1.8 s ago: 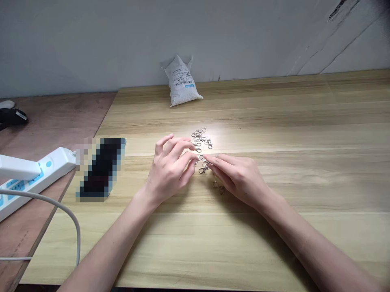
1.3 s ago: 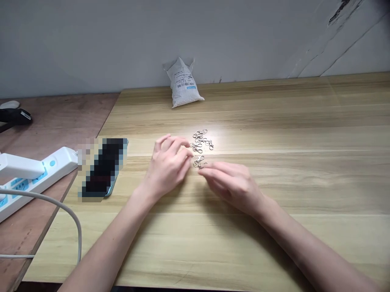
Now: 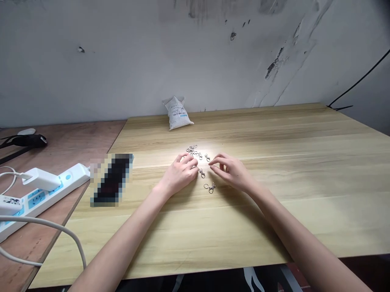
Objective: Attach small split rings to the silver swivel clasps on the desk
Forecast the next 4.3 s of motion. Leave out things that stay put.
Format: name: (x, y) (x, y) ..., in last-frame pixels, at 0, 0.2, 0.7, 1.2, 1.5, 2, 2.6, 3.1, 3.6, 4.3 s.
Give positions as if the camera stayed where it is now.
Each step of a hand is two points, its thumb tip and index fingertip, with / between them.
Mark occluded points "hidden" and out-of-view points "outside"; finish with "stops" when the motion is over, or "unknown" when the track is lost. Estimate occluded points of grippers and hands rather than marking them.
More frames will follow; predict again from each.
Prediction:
silver swivel clasp: (202, 174) (202, 174) (203, 175) (203, 176) (199, 171) (195, 171) (190, 168) (190, 169) (192, 165) (189, 167)
left hand: (195, 168)/(196, 174) (196, 167)/(198, 171) (199, 170)/(200, 171) (199, 172)/(200, 174) (194, 170)/(196, 172) (191, 169)/(193, 172) (186, 165)/(190, 166) (176, 165)/(178, 167) (190, 170)/(190, 173) (187, 170)/(187, 174)
right hand: (212, 167)/(210, 168) (209, 167)/(207, 166) (203, 174)/(198, 175) (205, 170)/(202, 183) (202, 169)/(204, 177) (200, 175)/(198, 179) (192, 168)/(195, 178) (201, 165)/(200, 166) (210, 162)/(208, 162) (206, 167)/(203, 167)

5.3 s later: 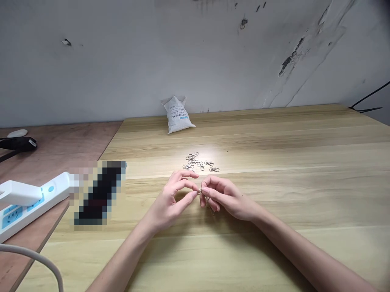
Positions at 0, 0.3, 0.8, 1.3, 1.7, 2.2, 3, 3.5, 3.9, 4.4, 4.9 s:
silver swivel clasp: (202, 193) (202, 193) (201, 192) (198, 188) (198, 187) (197, 190) (196, 192) (210, 173) (210, 176) (210, 176) hidden
silver swivel clasp: (213, 210) (213, 210) (213, 210) (213, 210) (213, 210) (213, 210) (213, 210) (213, 210) (213, 210) (209, 197) (216, 173)
left hand: (194, 191)/(198, 195) (194, 191)/(199, 194) (195, 193)/(200, 195) (192, 189)/(195, 189) (191, 187)/(194, 187) (191, 187)/(195, 187) (189, 188)/(192, 190) (177, 181)/(181, 176) (178, 181)/(181, 179) (203, 197)/(202, 183) (180, 177)/(182, 169)
right hand: (205, 189)/(203, 195) (204, 186)/(205, 193) (204, 187)/(204, 195) (200, 189)/(199, 189) (202, 194)/(203, 198) (198, 195)/(207, 208) (199, 200)/(194, 203) (215, 177)/(209, 177) (216, 203)/(219, 200) (208, 199)/(210, 201) (217, 174)/(214, 172)

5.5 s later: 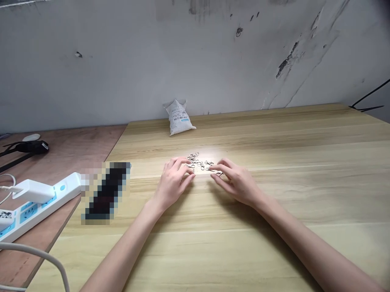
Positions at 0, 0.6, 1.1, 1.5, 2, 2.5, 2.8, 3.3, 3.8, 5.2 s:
silver swivel clasp: (191, 170) (204, 182) (204, 185) (203, 183) (196, 197) hidden hidden hidden hidden hidden
silver swivel clasp: hidden hidden hidden hidden hidden hidden (203, 166) (204, 186) (204, 183) (202, 181)
left hand: (192, 174)/(192, 175) (201, 185)/(204, 185) (196, 182)/(199, 184) (196, 183)/(200, 184) (186, 179)/(189, 181) (195, 165)/(198, 166) (198, 163)/(200, 168) (201, 181)/(204, 184) (201, 183)/(204, 185) (197, 184)/(198, 186)
right hand: (213, 176)/(209, 171) (205, 185)/(206, 200) (211, 181)/(202, 179) (205, 187)/(209, 198) (201, 196)/(200, 201) (212, 178)/(213, 182) (214, 176)/(214, 180) (208, 184)/(205, 194) (206, 181)/(207, 189) (208, 186)/(204, 192)

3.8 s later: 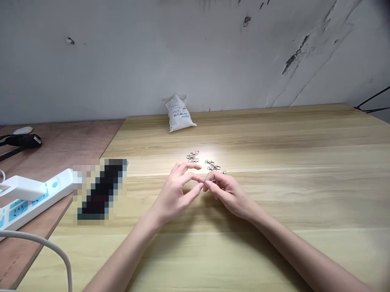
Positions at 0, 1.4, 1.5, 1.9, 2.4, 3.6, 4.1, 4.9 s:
silver swivel clasp: hidden hidden hidden hidden hidden (188, 164) (189, 163) (202, 187)
left hand: (201, 184)/(204, 186) (196, 184)/(198, 187) (195, 184)/(197, 186) (196, 181)/(198, 183) (198, 189)/(200, 193) (179, 178)/(180, 181) (183, 164)/(185, 164) (198, 184)/(205, 185)
right hand: (207, 182)/(206, 190) (208, 187)/(204, 193) (207, 190)/(203, 196) (206, 187)/(203, 184) (210, 184)/(210, 189) (209, 183)/(210, 189) (216, 176)/(217, 180) (199, 191)/(194, 201)

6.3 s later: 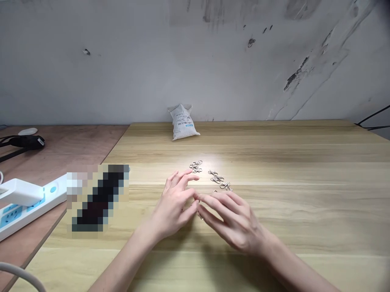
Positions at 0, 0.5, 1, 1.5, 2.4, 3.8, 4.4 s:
silver swivel clasp: (199, 201) (210, 192) hidden hidden hidden hidden hidden
silver swivel clasp: hidden (195, 170) (193, 170) (203, 196) (205, 199) (212, 206) (215, 209)
small split ring: hidden hidden hidden hidden (202, 199) (209, 205) (212, 206)
left hand: (195, 199)/(196, 202) (186, 179)/(191, 174) (191, 171)/(190, 176) (199, 197)/(202, 199) (201, 202)/(203, 206) (202, 203)/(212, 204) (201, 204)/(214, 207)
right hand: (209, 212)/(198, 211) (215, 195)/(206, 194) (219, 186)/(215, 188) (206, 200)/(197, 193) (209, 196)/(209, 197) (214, 206)/(219, 212) (212, 204)/(220, 215)

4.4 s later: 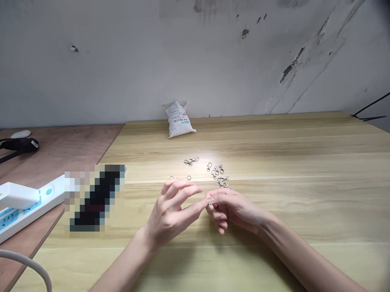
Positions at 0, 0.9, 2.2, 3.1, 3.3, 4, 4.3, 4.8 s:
silver swivel clasp: (210, 205) (204, 199) hidden hidden hidden hidden hidden hidden
silver swivel clasp: (188, 162) (188, 162) (188, 162) (188, 162) (188, 162) (193, 168) (193, 179) hidden
small split ring: (207, 202) (202, 198) (182, 187) hidden hidden hidden hidden hidden
left hand: (196, 201)/(209, 203) (196, 196)/(204, 199) (176, 184)/(176, 187) (186, 200)/(190, 178) (186, 193)/(188, 180) (192, 169)/(193, 173) (193, 180)/(193, 179) (191, 175)/(191, 181)
right hand: (207, 200)/(216, 211) (207, 196)/(199, 199) (209, 186)/(211, 191) (211, 183)/(208, 179) (210, 184)/(208, 178) (213, 181)/(208, 178) stops

